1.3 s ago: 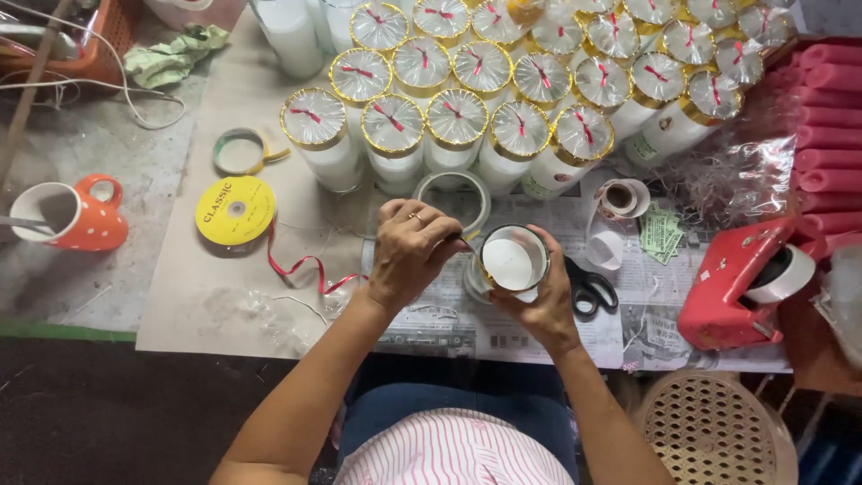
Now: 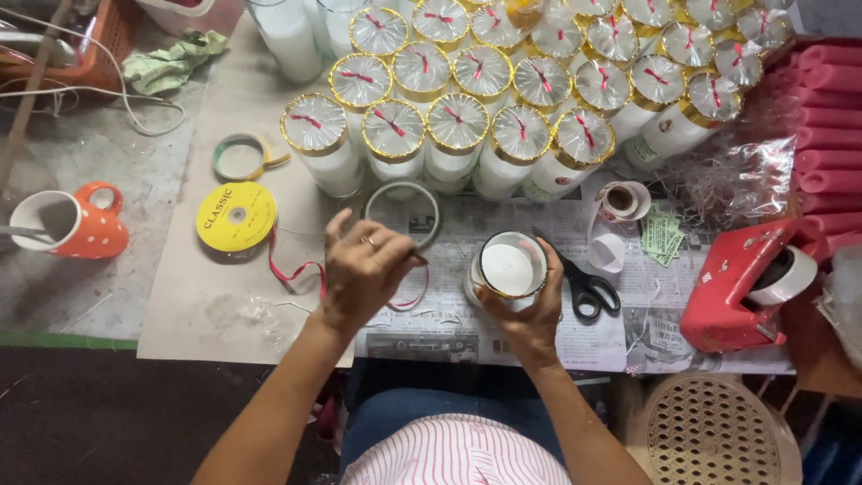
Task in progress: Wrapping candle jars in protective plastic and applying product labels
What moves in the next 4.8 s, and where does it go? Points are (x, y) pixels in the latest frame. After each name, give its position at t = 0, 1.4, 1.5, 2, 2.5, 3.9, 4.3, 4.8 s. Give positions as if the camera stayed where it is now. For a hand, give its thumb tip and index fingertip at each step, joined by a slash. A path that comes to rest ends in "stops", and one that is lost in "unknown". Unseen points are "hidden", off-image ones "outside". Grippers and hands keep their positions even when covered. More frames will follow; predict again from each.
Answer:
roll of thin gold tape: (403, 216) (432, 242) (433, 252) (398, 225) (445, 204) (440, 205) (435, 219) (437, 228)
left hand: (424, 255)/(411, 251) (466, 271)/(450, 269) (475, 280)/(457, 279) (419, 262)/(407, 259) (466, 239)/(453, 229) (462, 240)/(449, 234) (457, 247)/(447, 244) (458, 253)/(446, 252)
right hand: (472, 293)/(538, 242) (469, 301)/(531, 237) (475, 298)/(533, 224) (467, 287)/(527, 230) (479, 305)/(505, 225) (470, 295)/(530, 237) (561, 293)/(565, 264) (600, 306)/(597, 275)

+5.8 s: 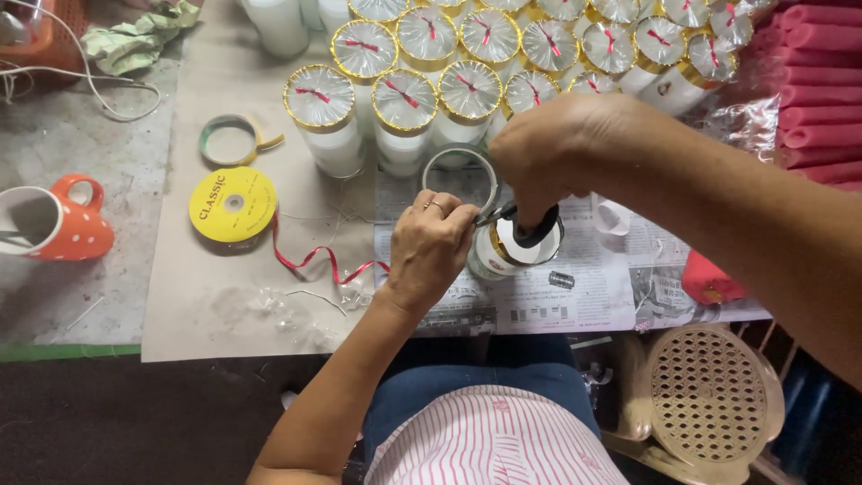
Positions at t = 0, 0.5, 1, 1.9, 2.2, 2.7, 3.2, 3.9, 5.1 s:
open glass jar with white candle: (512, 247) (512, 247) (517, 236) (529, 216) stops
roll of thin gold tape: (459, 181) (405, 213) stops
black scissors: (525, 220) (589, 224) (613, 235) stops
left hand: (468, 223)/(474, 218) (433, 247)/(435, 214) (527, 279)/(494, 188) (518, 264)/(462, 209) (507, 272)/(455, 214) (483, 290)/(466, 255) (586, 327)/(557, 272) (554, 292)/(546, 298) (497, 236)/(493, 235)
right hand: (526, 227)/(541, 202) (600, 251)/(593, 234) (639, 273)/(651, 250) (799, 249)/(805, 251) (752, 312)/(754, 317) (672, 303)/(669, 304) (592, 276)/(595, 299) (602, 267)/(576, 273) (561, 250)/(565, 251)

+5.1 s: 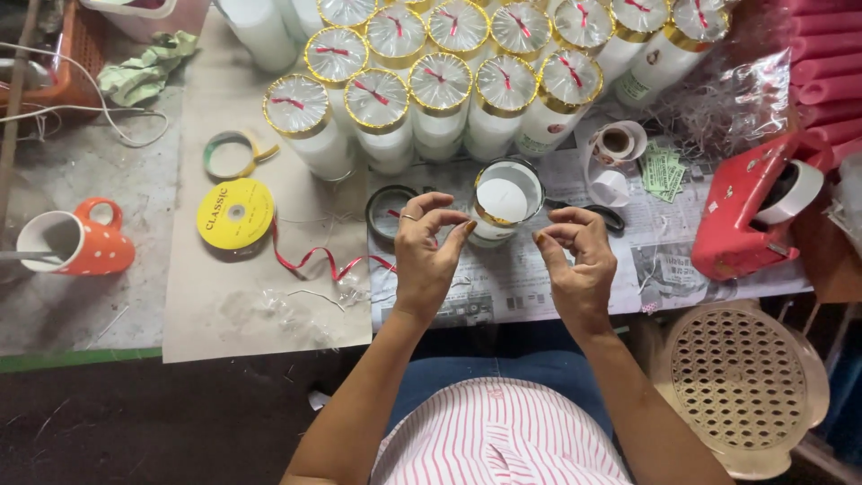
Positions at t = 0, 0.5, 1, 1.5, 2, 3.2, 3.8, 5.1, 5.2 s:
left hand: (471, 223)/(467, 222) (476, 210)/(473, 205) (479, 208)/(475, 202) (474, 200)/(470, 198) (488, 234)/(497, 227) (530, 207)/(518, 204) (478, 220)/(466, 201) (451, 237)/(452, 219) (489, 273)/(472, 246)
right hand: (539, 232)/(543, 233) (533, 223)/(542, 218) (534, 217)/(552, 192) (545, 205)/(551, 193) (533, 235)/(530, 230) (816, 237)/(814, 226) (819, 236)/(825, 238) (532, 239)/(527, 263) (519, 242)/(523, 267)

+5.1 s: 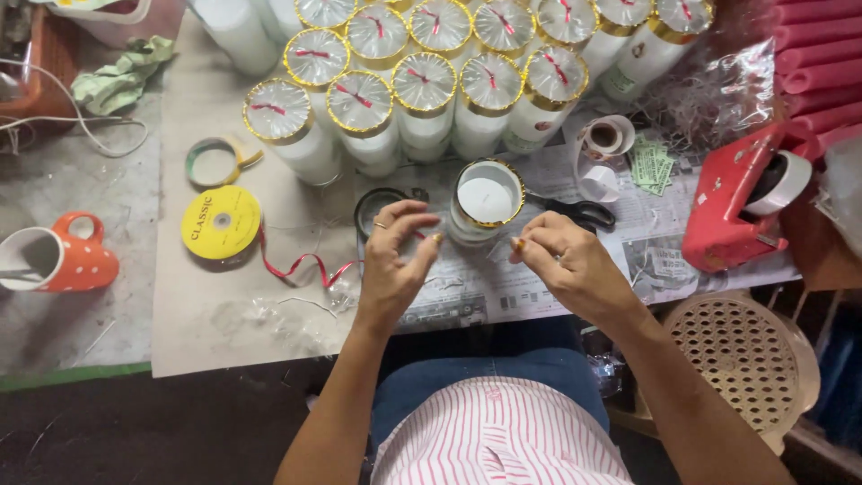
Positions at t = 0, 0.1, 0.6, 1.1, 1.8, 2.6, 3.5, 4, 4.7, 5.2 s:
open glass jar with white candle: (485, 202) (485, 202) (485, 202) (485, 202) (485, 202) (485, 202) (482, 202) (474, 188) (479, 196) (472, 196)
left hand: (440, 240)/(440, 222) (479, 276)/(461, 249) (485, 266)/(483, 274) (463, 251)/(460, 252) (456, 221)/(450, 219) (447, 199)/(445, 195) (469, 222)/(470, 209) (497, 215)/(477, 213) (440, 218)/(430, 198) (480, 237)/(454, 156)
right hand: (521, 240)/(516, 265) (508, 244)/(512, 268) (579, 268)/(522, 236) (518, 252)/(520, 252) (512, 229)/(516, 230) (525, 217)/(530, 213) (495, 224)/(494, 217) (808, 233)/(799, 229) (746, 273)/(746, 273) (685, 267)/(677, 265)

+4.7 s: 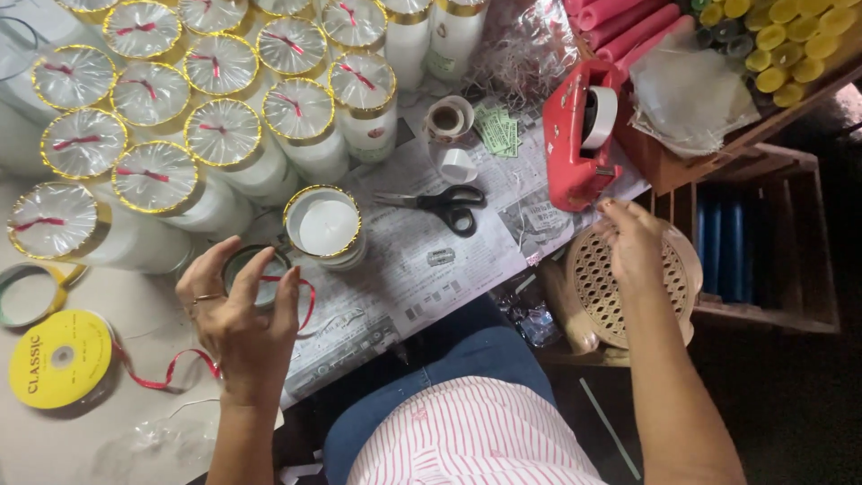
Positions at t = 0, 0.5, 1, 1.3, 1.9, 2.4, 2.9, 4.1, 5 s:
open glass jar with white candle: (325, 228) (319, 231) (337, 230) stops
left hand: (293, 266)/(271, 251) (348, 266)/(292, 192) (332, 284)/(289, 243) (350, 294)/(342, 294) (335, 298)/(336, 301) (319, 269)/(312, 268) (318, 250)/(311, 247) (333, 250)/(338, 256) (339, 274)/(311, 245)
right hand: (603, 201)/(604, 201) (552, 215)/(547, 215) (381, 257)/(387, 281) (376, 266)/(379, 290) (400, 285)/(383, 257) (373, 257)/(379, 254) (373, 245)/(378, 236) (349, 252)/(347, 250) (664, 102)/(681, 101)

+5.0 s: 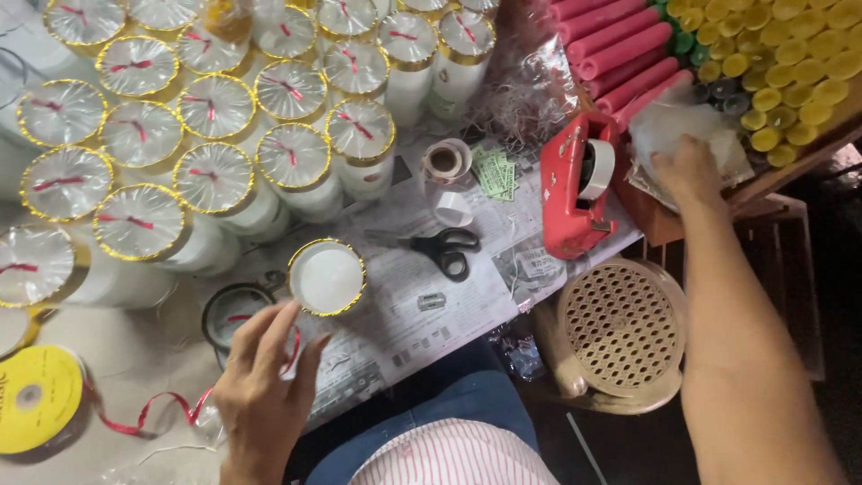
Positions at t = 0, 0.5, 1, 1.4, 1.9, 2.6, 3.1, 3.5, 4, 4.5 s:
clear plastic sheet: (673, 132) (677, 139) (675, 142) (486, 344) (434, 365) (368, 413) (379, 399) (309, 415) (379, 397) (377, 391)
left hand: (321, 335)/(293, 305) (249, 366)/(234, 356) (255, 380)/(245, 367) (491, 441)/(480, 334) (324, 372)/(334, 373) (355, 426)/(307, 413) (381, 479)/outside (306, 355)/(290, 379) (397, 448)/(415, 444) (343, 434)/(360, 415)
right hand: (658, 154)/(675, 154) (717, 136)/(711, 142) (689, 119)/(684, 113) (484, 380)/(483, 366) (513, 302)/(511, 309) (404, 399)/(409, 403) (366, 352)/(384, 330) outside (374, 360)/(365, 347) (408, 357)/(387, 320)

